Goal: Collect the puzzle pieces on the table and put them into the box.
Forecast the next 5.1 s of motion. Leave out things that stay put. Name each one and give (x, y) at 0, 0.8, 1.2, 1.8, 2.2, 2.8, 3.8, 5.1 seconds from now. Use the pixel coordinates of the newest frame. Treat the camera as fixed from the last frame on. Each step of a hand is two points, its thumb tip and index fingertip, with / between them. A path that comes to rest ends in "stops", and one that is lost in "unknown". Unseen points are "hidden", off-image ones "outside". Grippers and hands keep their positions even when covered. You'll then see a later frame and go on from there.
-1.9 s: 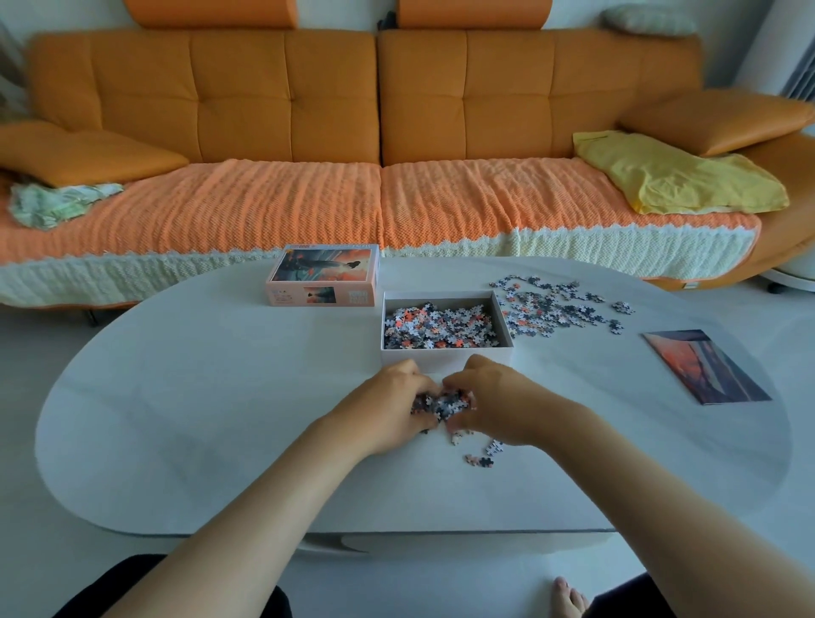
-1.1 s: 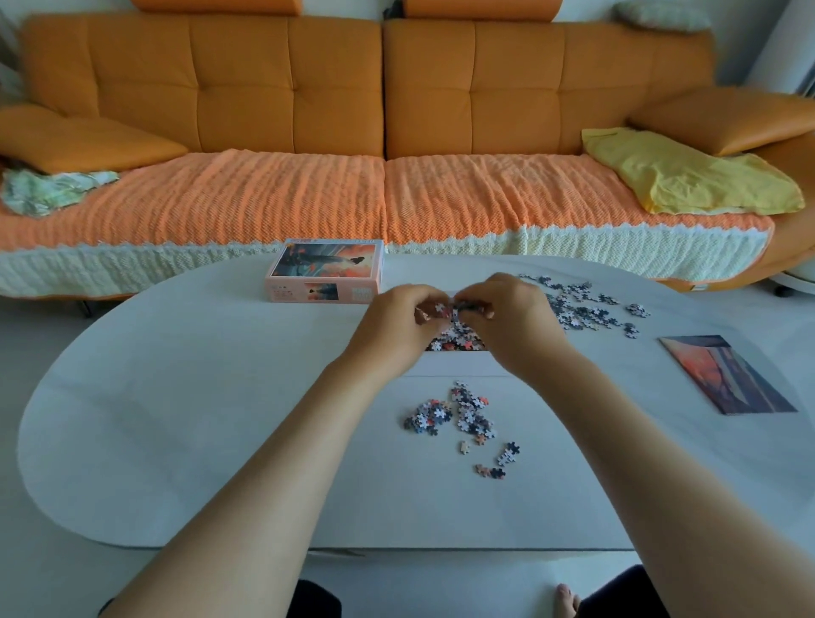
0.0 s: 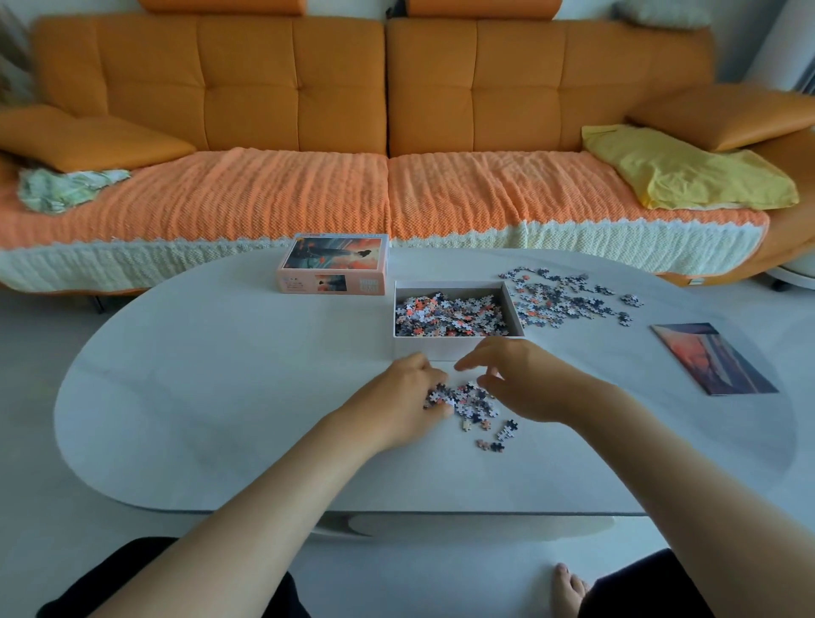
small bunch of puzzle pieces: (466, 404) (458, 401) (450, 392) (442, 316) (434, 310) (444, 393) (455, 402) (447, 396)
left hand: (456, 402)/(452, 371) (455, 421)/(445, 381) (450, 405)/(449, 389) (440, 328)/(439, 318) (414, 314)/(426, 303) (437, 353)/(443, 324) (433, 397)/(437, 391) (446, 403)/(448, 386)
right hand: (477, 374)/(454, 362) (468, 428)/(465, 366) (455, 407)/(451, 391) (448, 324)/(446, 313) (450, 307)/(443, 305) (438, 335)/(437, 316) (487, 437)/(461, 384) (463, 399)/(454, 398)

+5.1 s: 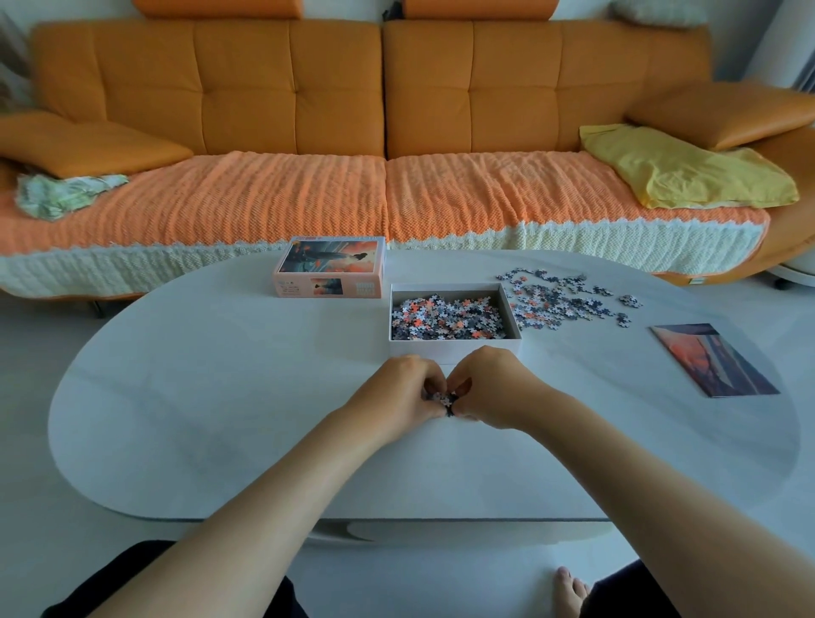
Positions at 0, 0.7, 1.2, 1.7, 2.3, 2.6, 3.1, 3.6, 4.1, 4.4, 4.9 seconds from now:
small bunch of puzzle pieces: (443, 400) (440, 402) (444, 313) (434, 406) (438, 406) (437, 405) (449, 323) hidden hidden hidden hidden
left hand: (443, 407)/(444, 390) (435, 401)/(434, 398) (432, 320)/(434, 313) (430, 353)/(437, 344) (425, 403)/(425, 401) (410, 379)/(410, 371) (436, 320)/(442, 320) (443, 323)/(436, 296) (542, 300)/(536, 270) (564, 310)/(539, 273) (553, 280)/(530, 253)
right hand: (459, 403)/(450, 401) (453, 411)/(444, 412) (466, 316)/(458, 304) (457, 371)/(444, 363) (452, 403)/(447, 398) (439, 408)/(430, 406) (465, 332)/(457, 330) (472, 323)/(480, 308) (544, 322)/(548, 292) (593, 304)/(614, 274) (574, 297)/(596, 271)

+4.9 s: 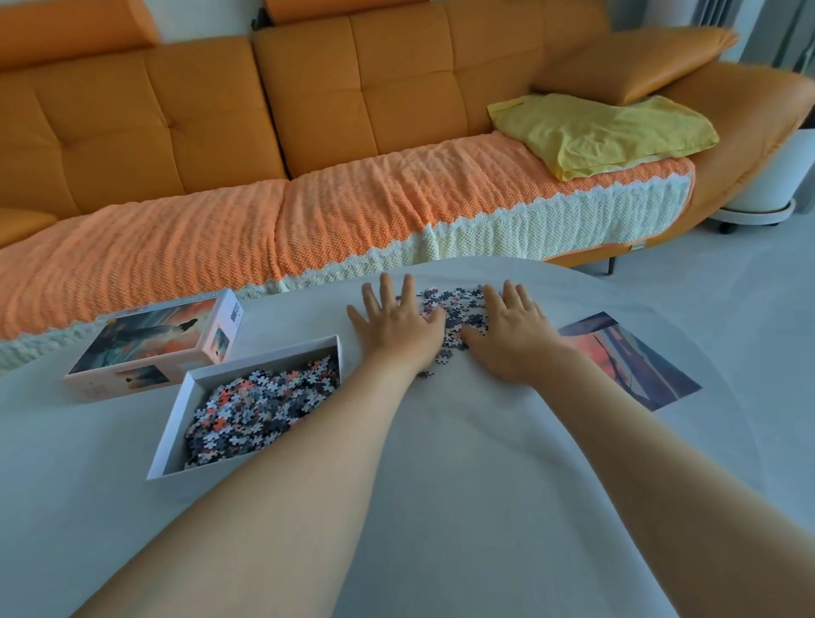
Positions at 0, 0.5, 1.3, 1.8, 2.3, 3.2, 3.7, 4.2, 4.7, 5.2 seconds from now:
large pile of puzzle pieces: (456, 319) (450, 336) (453, 475) (450, 463) (450, 463) (337, 544) (318, 544) (287, 540) (293, 544) (293, 544)
open white puzzle box: (253, 414) (253, 414) (253, 414) (253, 414) (253, 414) (253, 414) (253, 414) (253, 414) (256, 390) (285, 390)
left hand: (436, 304)/(407, 273) (449, 308)/(448, 286) (424, 387)/(418, 394) (376, 358)/(356, 325) (439, 362)/(435, 333) (329, 494)/(339, 434) (330, 588)/(317, 433) (308, 554)/(312, 441) (266, 464)/(262, 392) (256, 468)/(267, 434)
right hand: (462, 322)/(488, 280) (455, 316)/(456, 283) (467, 411)/(424, 397) (454, 342)/(454, 305) (469, 333)/(464, 310) (337, 471)/(322, 456) (361, 442)/(368, 428) (290, 507)/(307, 453) (331, 432)/(297, 390) (289, 465)/(269, 453)

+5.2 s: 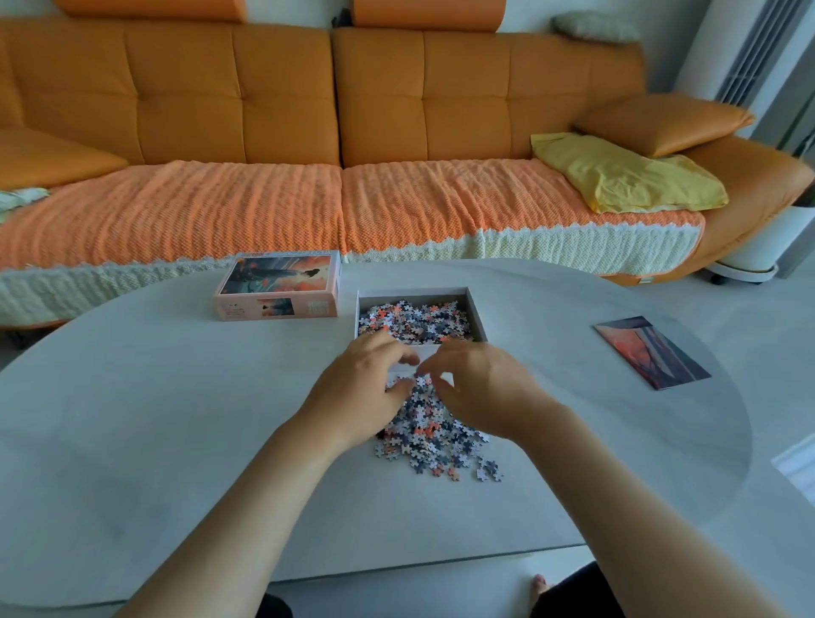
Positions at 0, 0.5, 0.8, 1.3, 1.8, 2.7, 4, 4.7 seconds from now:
large pile of puzzle pieces: (433, 431) (427, 430) (420, 430) (415, 432) (421, 433) (430, 434) (425, 427) (424, 436)
left hand: (413, 373)/(418, 352) (413, 401)/(404, 383) (402, 398)/(406, 382) (392, 401)/(399, 389) (390, 309)/(394, 294) (417, 416)/(413, 372) (404, 402)/(411, 386) (396, 326)/(402, 315)
right hand: (435, 375)/(415, 367) (422, 396)/(414, 378) (415, 402)/(407, 386) (415, 398)/(405, 389) (430, 313)/(424, 299) (433, 417)/(422, 375) (411, 410)/(414, 385) (427, 317)/(419, 315)

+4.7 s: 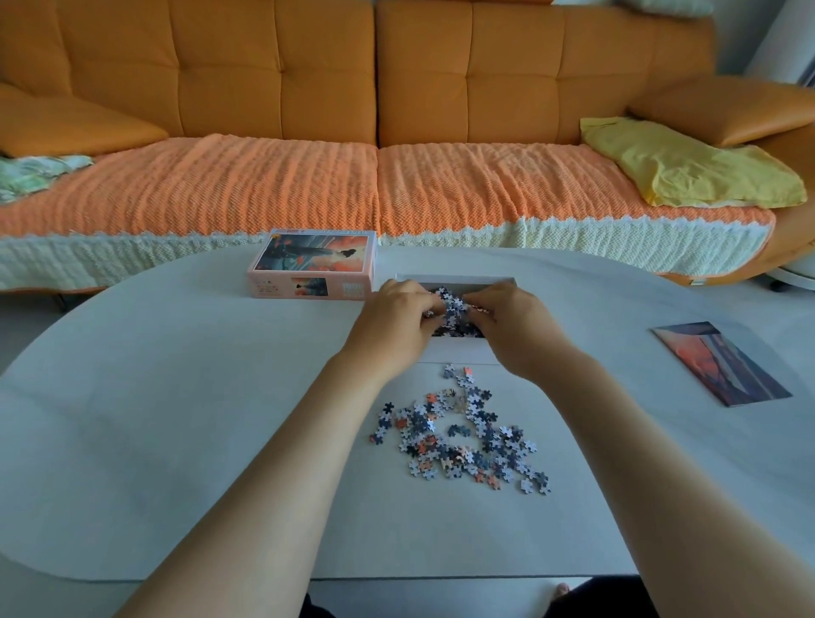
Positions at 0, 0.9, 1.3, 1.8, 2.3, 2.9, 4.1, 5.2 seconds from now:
large pile of puzzle pieces: (461, 436) (456, 439) (453, 429) (442, 422) (440, 402) (442, 394) (478, 437) (480, 429)
left hand: (437, 315)/(444, 303) (400, 421)/(411, 398) (409, 420)/(424, 385) (418, 420)/(425, 396) (404, 394)/(420, 378) (417, 395)/(421, 390) (443, 384)/(454, 367) (511, 482)/(487, 387)
right hand: (471, 308)/(462, 305) (458, 389)/(433, 385) (466, 466)/(460, 384) (419, 454)/(431, 368) (434, 416)/(446, 363) (452, 396)/(444, 374) (481, 382)/(452, 379) (525, 481)/(511, 445)

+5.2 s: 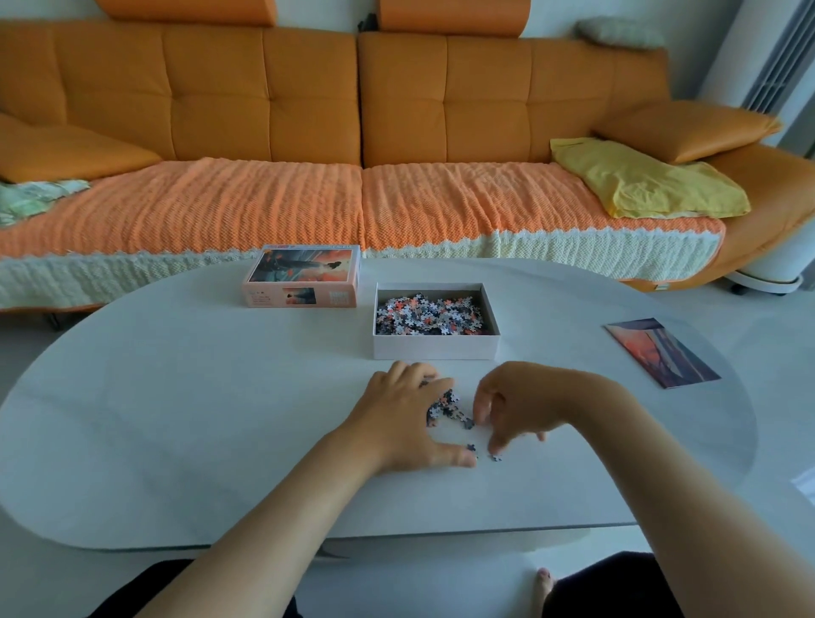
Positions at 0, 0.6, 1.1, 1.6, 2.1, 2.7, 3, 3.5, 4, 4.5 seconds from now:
large pile of puzzle pieces: (451, 413) (427, 404) (413, 396) (412, 387) (425, 308) (412, 397) stops
left hand: (475, 453)/(456, 377) (434, 455)/(422, 365) (413, 421)/(400, 357) (405, 392)/(407, 379) (412, 318)/(413, 304) (422, 333)/(423, 313) (423, 347)/(420, 310) (393, 353)/(388, 347) (389, 395)/(400, 369) (386, 390)/(392, 366)
right hand: (488, 452)/(476, 424) (452, 415)/(448, 382) (420, 422)/(428, 361) (418, 393)/(417, 390) (444, 306)/(440, 302) (432, 331)/(418, 317) (422, 334)/(421, 305) (422, 344)/(407, 346) (424, 397)/(423, 366) (431, 397)/(427, 362)

